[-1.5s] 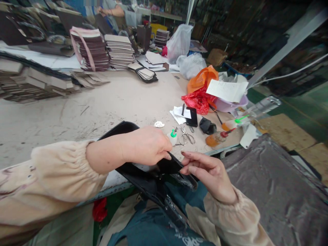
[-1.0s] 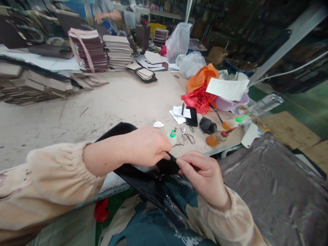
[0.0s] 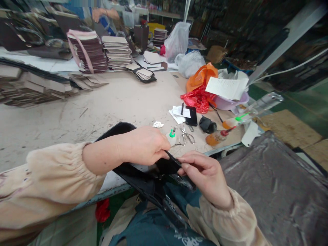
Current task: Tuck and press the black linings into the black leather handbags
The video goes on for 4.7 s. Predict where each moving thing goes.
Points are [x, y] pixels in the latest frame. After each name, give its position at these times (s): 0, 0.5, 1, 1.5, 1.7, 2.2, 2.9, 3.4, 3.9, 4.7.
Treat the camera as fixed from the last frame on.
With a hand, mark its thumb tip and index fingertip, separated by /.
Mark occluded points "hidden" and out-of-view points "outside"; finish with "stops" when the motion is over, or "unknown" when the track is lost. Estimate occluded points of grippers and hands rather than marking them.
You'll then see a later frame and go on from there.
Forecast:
right hand: [184, 165]/[178, 163] [179, 161]/[177, 165] [183, 164]/[178, 161] [183, 166]/[178, 165] [184, 165]/[178, 164] [183, 164]/[178, 166] [182, 163]/[178, 164] [184, 167]/[178, 166] [176, 157]/[173, 163] [178, 159]/[175, 165]

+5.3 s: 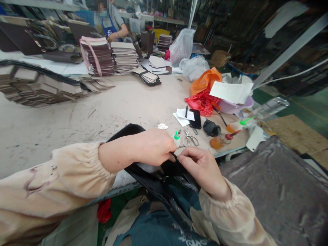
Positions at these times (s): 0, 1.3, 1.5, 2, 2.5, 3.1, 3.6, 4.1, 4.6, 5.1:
black leather handbag with wrapped handles: [150, 179] [150, 177] [149, 178] [151, 179] [152, 176] [150, 177] [150, 177] [152, 175] [152, 176] [158, 168]
left hand: [172, 157]/[167, 157] [172, 157]/[167, 159] [171, 157]/[165, 159] [172, 162]/[167, 163] [175, 163]/[175, 163] [174, 162]/[170, 164] [176, 161]/[172, 162] [178, 163]/[182, 158] [178, 161]/[177, 165] [178, 110]/[176, 119]
right hand: [181, 158]/[179, 164] [178, 181]/[175, 157] [176, 184]/[174, 158] [186, 189]/[182, 169] [189, 175]/[190, 163] [181, 171]/[176, 169] [177, 176]/[178, 164] [178, 173]/[177, 164] [178, 173]/[176, 165] [185, 199]/[189, 165]

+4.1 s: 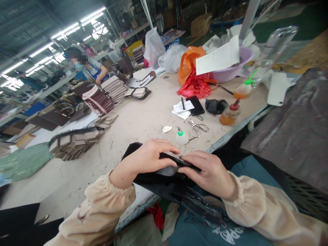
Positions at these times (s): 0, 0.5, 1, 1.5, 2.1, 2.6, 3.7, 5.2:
black leather handbag with wrapped handles: [158, 182] [159, 182] [164, 173] [153, 184] [143, 198] [140, 207] [143, 193] [146, 183]
left hand: [177, 163]/[181, 156] [176, 161]/[178, 164] [143, 125]/[148, 131] [91, 158]/[108, 160] outside outside outside/[151, 242] [152, 229]/[153, 227]
right hand: [182, 171]/[181, 162] [183, 171]/[180, 163] [200, 193]/[192, 159] [202, 207]/[174, 190] [200, 216]/[168, 205] [192, 224]/[163, 220] [175, 219]/[156, 216] [174, 218]/[154, 210]

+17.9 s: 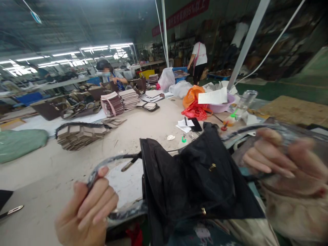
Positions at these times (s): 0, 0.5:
black leather handbag with loose lining: [190, 181] [164, 169]
left hand: [107, 180]/[114, 169] [91, 159]/[99, 155]
right hand: [319, 156]/[284, 164] [220, 141]/[214, 143]

